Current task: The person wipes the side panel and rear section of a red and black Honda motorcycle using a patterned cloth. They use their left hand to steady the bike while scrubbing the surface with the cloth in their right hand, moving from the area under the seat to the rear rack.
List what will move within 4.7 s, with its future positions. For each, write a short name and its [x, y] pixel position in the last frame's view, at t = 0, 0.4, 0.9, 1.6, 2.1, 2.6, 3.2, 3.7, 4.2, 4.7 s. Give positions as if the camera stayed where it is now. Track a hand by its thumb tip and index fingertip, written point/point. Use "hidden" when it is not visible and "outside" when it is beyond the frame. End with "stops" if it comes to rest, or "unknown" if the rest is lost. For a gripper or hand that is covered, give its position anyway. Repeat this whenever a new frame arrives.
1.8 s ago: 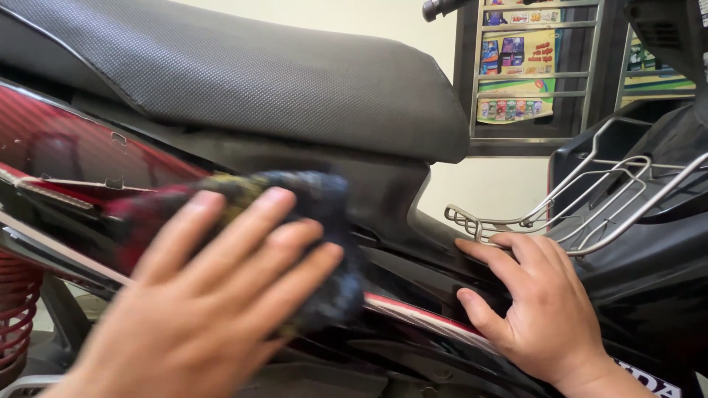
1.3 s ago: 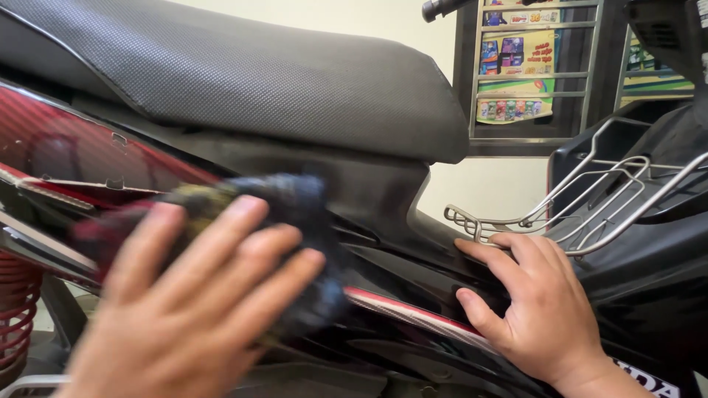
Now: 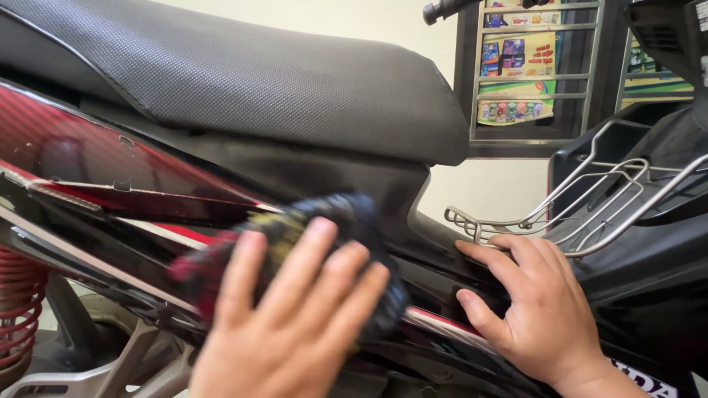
patterned red, yellow and blue cloth: [293, 274] [248, 227] [268, 231] [323, 255] [313, 282] [314, 274] [267, 251] [475, 272] [610, 359] outside
left hand: [339, 310]/[374, 266] [329, 288]/[347, 227] [330, 303]/[360, 238] [359, 321]/[393, 254] [346, 320]/[390, 268] [347, 329]/[394, 276] [308, 324]/[358, 259] [489, 318]/[515, 258] [433, 392]/[485, 246] [428, 377]/[471, 251]
right hand: [465, 294]/[465, 247] [465, 294]/[466, 247] [464, 294]/[466, 247] [467, 293]/[467, 245] [464, 292]/[465, 245] [466, 291]/[466, 244] [466, 291]/[467, 245] [500, 325]/[520, 232] outside/[574, 334] [651, 324]/[694, 262]

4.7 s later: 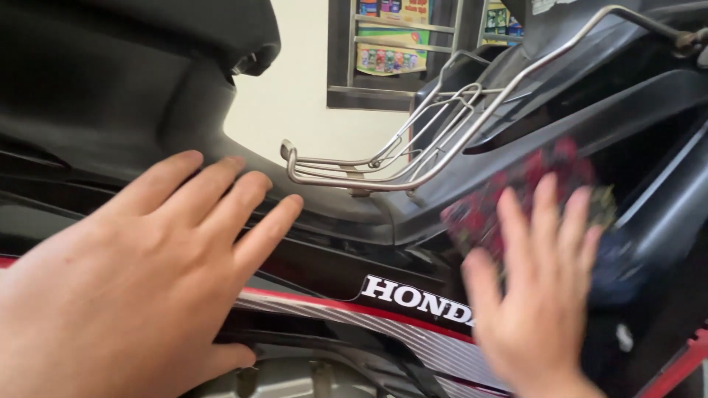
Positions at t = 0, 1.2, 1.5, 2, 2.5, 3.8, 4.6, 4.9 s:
patterned red, yellow and blue cloth: [533, 221] [533, 240] [561, 181] [572, 171] [569, 164] [529, 255] [587, 151] [562, 212]
left hand: [250, 360]/[292, 199] [253, 351]/[279, 202] [248, 352]/[278, 204] [250, 351]/[279, 204] [250, 352]/[277, 203] [256, 360]/[279, 204] [254, 362]/[280, 207] [263, 366]/[278, 209]
right hand: [473, 261]/[509, 197] [454, 267]/[502, 193] [467, 216]/[519, 143] [486, 194]/[520, 167] [478, 192]/[543, 124] [451, 288]/[503, 213] [494, 179]/[552, 115] [476, 246]/[534, 174]

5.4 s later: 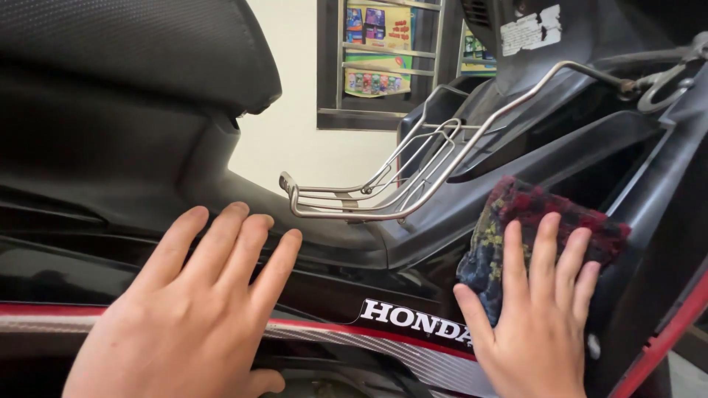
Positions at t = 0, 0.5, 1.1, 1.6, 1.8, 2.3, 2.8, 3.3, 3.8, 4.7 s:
patterned red, yellow and blue cloth: [539, 254] [542, 243] [537, 260] [533, 271] [561, 185] [552, 194] [552, 212] [537, 238] [530, 256] [536, 259]
right hand: [464, 286]/[518, 219] [469, 274]/[518, 212] [467, 285]/[515, 221] [463, 295]/[510, 228] [487, 204]/[527, 149] [478, 214]/[517, 157] [481, 229]/[525, 170] [467, 260]/[516, 198] [450, 282]/[506, 213] [452, 288]/[499, 214]

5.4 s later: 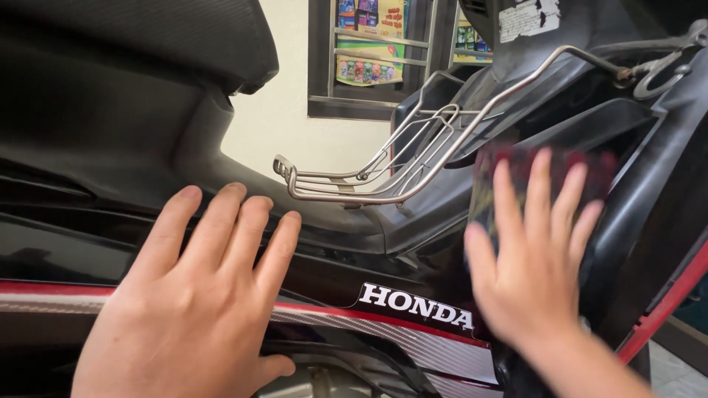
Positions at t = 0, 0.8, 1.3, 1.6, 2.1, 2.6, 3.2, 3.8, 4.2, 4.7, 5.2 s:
patterned red, yellow and blue cloth: [539, 216] [549, 210] [557, 203] [551, 193] [538, 216] [523, 234] [526, 198] [565, 166] [539, 219] [536, 237] [532, 255]
right hand: [473, 230]/[505, 164] [467, 230]/[514, 165] [473, 218]/[524, 157] [473, 201]/[517, 141] [460, 227]/[503, 164] [451, 246]/[487, 182] [457, 216]/[481, 155] [486, 178]/[525, 119] [463, 228]/[512, 164] [459, 247]/[507, 181] [457, 263]/[505, 200]

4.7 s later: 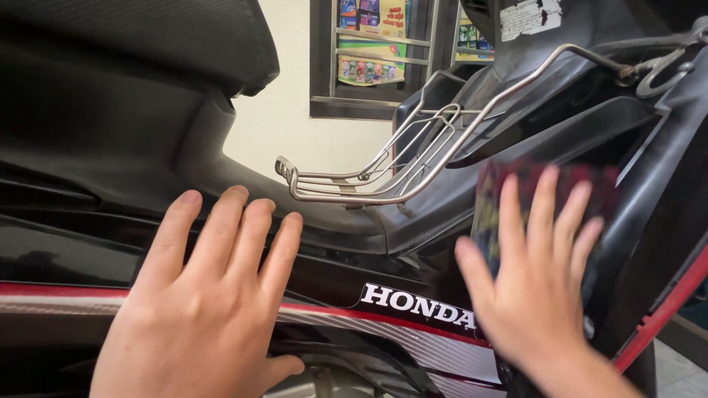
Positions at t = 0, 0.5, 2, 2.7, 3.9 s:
patterned red, yellow and blue cloth: [542, 232] [538, 251] [534, 254] [543, 218] [540, 178]
left hand: [293, 363]/[290, 216] [294, 361]/[288, 216] [297, 364]/[290, 216] [299, 363]/[291, 216] [309, 363]/[286, 212]
right hand: [465, 242]/[513, 177] [463, 259]/[510, 195] [456, 269]/[509, 206] [469, 228]/[514, 165] [475, 189]/[492, 137]

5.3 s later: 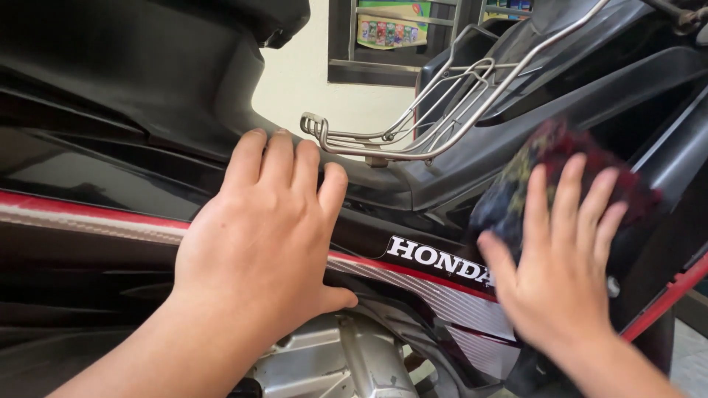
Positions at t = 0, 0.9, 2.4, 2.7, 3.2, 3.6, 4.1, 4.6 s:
patterned red, yellow and blue cloth: [562, 208] [573, 183] [546, 159] [584, 130] [591, 138] [554, 206] [556, 213] [557, 206]
right hand: [485, 234]/[544, 161] [496, 207]/[546, 141] [471, 189]/[495, 125] [507, 150]/[543, 87] [514, 163]/[557, 99] [490, 226]/[531, 161] [491, 241]/[532, 175] [492, 236]/[535, 170]

